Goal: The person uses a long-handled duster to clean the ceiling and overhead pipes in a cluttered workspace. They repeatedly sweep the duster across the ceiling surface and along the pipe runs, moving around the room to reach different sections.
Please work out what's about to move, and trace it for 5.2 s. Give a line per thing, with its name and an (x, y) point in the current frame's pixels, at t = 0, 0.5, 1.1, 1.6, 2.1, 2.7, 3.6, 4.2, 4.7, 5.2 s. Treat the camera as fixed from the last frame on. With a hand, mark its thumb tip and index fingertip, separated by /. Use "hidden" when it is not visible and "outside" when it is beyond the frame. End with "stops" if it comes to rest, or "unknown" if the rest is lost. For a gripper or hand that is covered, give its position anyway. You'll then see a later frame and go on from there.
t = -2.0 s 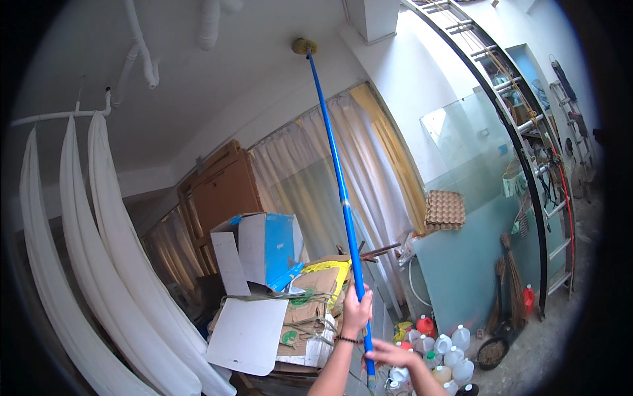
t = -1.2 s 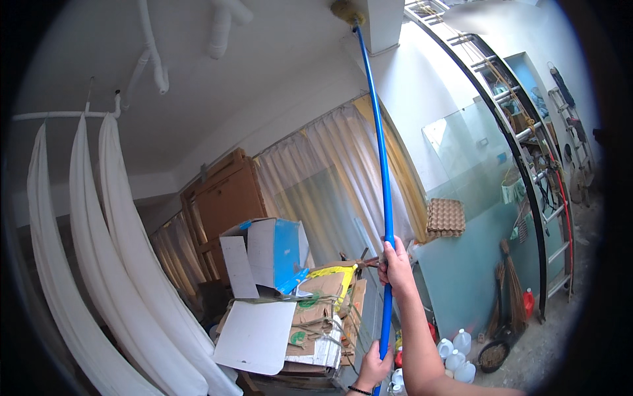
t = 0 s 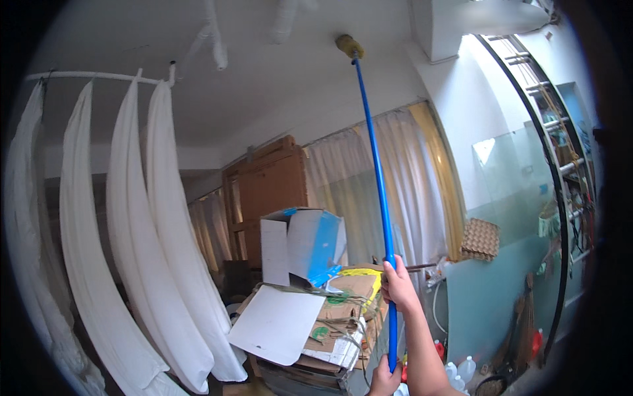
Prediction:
long blue-handled duster with yellow head: (381, 188) (342, 200) (311, 194) (369, 189) (334, 160) (356, 147) (364, 163) (360, 185) (377, 213) (365, 231)
left hand: (399, 361)/(397, 357) (397, 372)/(394, 369) (394, 381)/(390, 368) (361, 299)/(357, 276) (380, 205)/(373, 201) (399, 205)/(391, 204) (396, 215)/(388, 217) (382, 217)/(378, 219) (370, 184)/(370, 176) (355, 201)/(352, 185)
right hand: (385, 264)/(383, 262) (360, 283)/(359, 279) (346, 294)/(346, 288) (417, 325)/(419, 308) (421, 345)/(425, 324) (431, 348)/(438, 327) (420, 350)/(428, 331) (416, 341)/(422, 323) (404, 318)/(409, 301) (400, 323)/(404, 308)

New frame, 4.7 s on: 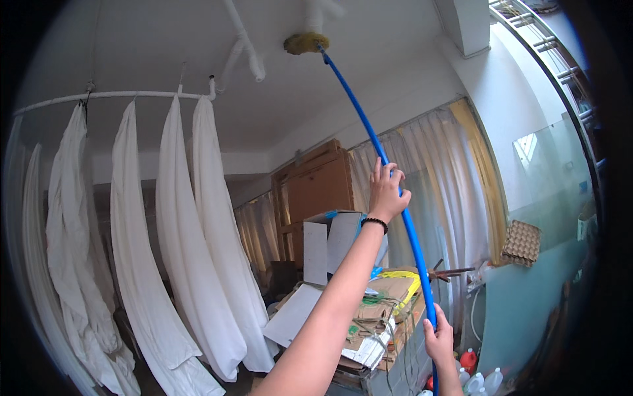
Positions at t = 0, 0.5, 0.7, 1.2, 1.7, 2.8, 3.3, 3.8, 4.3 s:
long blue-handled duster with yellow head: (407, 216) (396, 234) (389, 243) (382, 240) (377, 234) (390, 237) (357, 206) (324, 185) (316, 188)
left hand: (401, 188)/(400, 180) (389, 204)/(386, 189) (381, 213)/(381, 200) (373, 208)/(356, 198) (364, 203)/(351, 195) (380, 211)/(367, 205) (382, 213)/(367, 206) (368, 238)/(364, 231) (333, 243)/(336, 241)
right hand: (427, 322)/(434, 305) (422, 326)/(429, 312) (420, 329)/(427, 312) (415, 335)/(421, 317) outside (462, 395)/(469, 381) (429, 319)/(434, 294) (376, 233)/(379, 220) (356, 227)/(358, 215)

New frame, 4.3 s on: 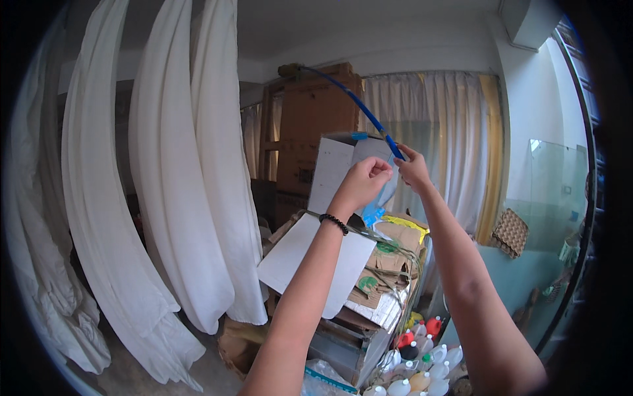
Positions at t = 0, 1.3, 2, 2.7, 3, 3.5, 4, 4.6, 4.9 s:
long blue-handled duster with yellow head: (356, 100) (303, 117) (349, 123) (418, 125) (449, 142) (471, 150) (507, 153) (515, 178) (506, 185)
left hand: (387, 172)/(387, 170) (304, 186)/(305, 184) (351, 124)/(360, 137) (419, 142)/(421, 151) (452, 165)/(449, 171) (467, 184)/(462, 189) (498, 198)/(495, 201) (505, 232)/(504, 231) (499, 248)/(498, 250)
right hand: (395, 159)/(397, 146) (329, 141)/(335, 141) (418, 203)/(410, 184) (444, 271)/(450, 240) (461, 282)/(470, 256) (447, 301)/(461, 277) (448, 316)/(467, 292) (459, 337)/(461, 312) (485, 315)/(486, 296)

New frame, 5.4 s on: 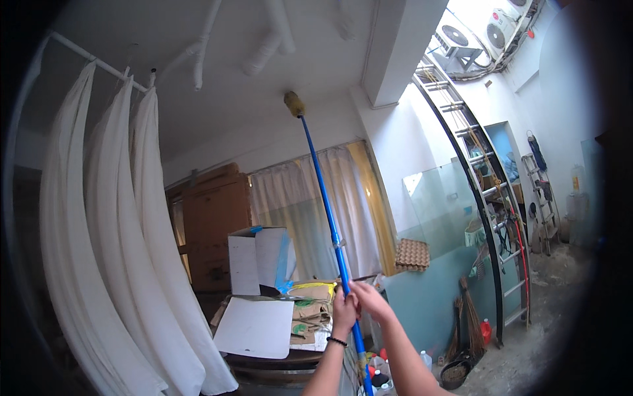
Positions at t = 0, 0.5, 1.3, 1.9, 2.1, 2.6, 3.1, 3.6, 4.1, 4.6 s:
long blue-handled duster with yellow head: (336, 243) (341, 234) (308, 250) (262, 274) (263, 263) (261, 267) (263, 275) (302, 277) (310, 286) (308, 294)
left hand: (352, 289)/(353, 289) (364, 292)/(361, 282) (330, 329)/(315, 311) (300, 357)/(282, 338) (305, 361)/(285, 339) (310, 376)/(289, 350) (315, 390)/(292, 363) outside/(336, 377) outside/(350, 376) outside/(352, 380)
right hand: (350, 282)/(346, 295) (340, 244)/(343, 247) (306, 274)/(305, 275) (258, 297)/(262, 297) (262, 297)/(265, 297) (257, 307)/(262, 302) (259, 319)/(266, 312) (299, 333)/(301, 317) (310, 340)/(316, 327) (310, 344)/(313, 328)

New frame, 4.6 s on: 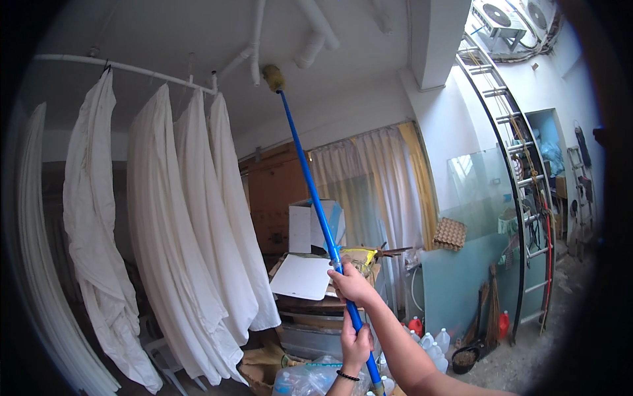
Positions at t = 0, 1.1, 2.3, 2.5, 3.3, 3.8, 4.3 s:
long blue-handled duster with yellow head: (330, 243) (394, 238) (424, 241) (418, 256) (415, 247) (447, 244) (488, 252)
left hand: (367, 325)/(348, 302) (430, 341)/(419, 312) (418, 199)/(401, 181) (408, 207)/(398, 192) (402, 189)/(402, 182) (440, 190)/(438, 183) (485, 201)/(483, 195)
right hand: (327, 273)/(332, 265) (397, 280)/(402, 265) (440, 320)/(449, 296) (432, 332)/(442, 308) (429, 345)/(438, 315) (454, 355)/(466, 324) (486, 361)/(499, 331)

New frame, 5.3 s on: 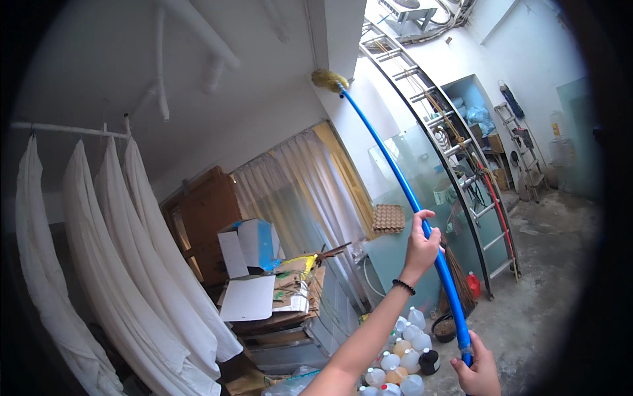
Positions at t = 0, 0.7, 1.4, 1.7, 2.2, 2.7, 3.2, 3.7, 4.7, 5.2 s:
long blue-handled duster with yellow head: (441, 265) (411, 258) (353, 206) (352, 216) (342, 206) (326, 208) (295, 199) (270, 214) (289, 203) (287, 199)
left hand: (436, 229)/(431, 215) (400, 245)/(376, 224) (339, 360)/(346, 349) (330, 361)/(337, 352) (324, 368)/(330, 359) (392, 348)/(388, 329) (348, 333)/(344, 321) (321, 333)/(317, 326) (308, 325)/(304, 319) (296, 305)/(292, 300)
right hand: (455, 362)/(464, 335) (421, 303)/(428, 273) (356, 226)/(361, 201) (358, 239)/(362, 210) (345, 225)/(351, 199) (331, 226)/(336, 203) (302, 214)/(307, 193) (279, 227)/(285, 208) (287, 210)/(284, 211) (283, 203)/(279, 208)

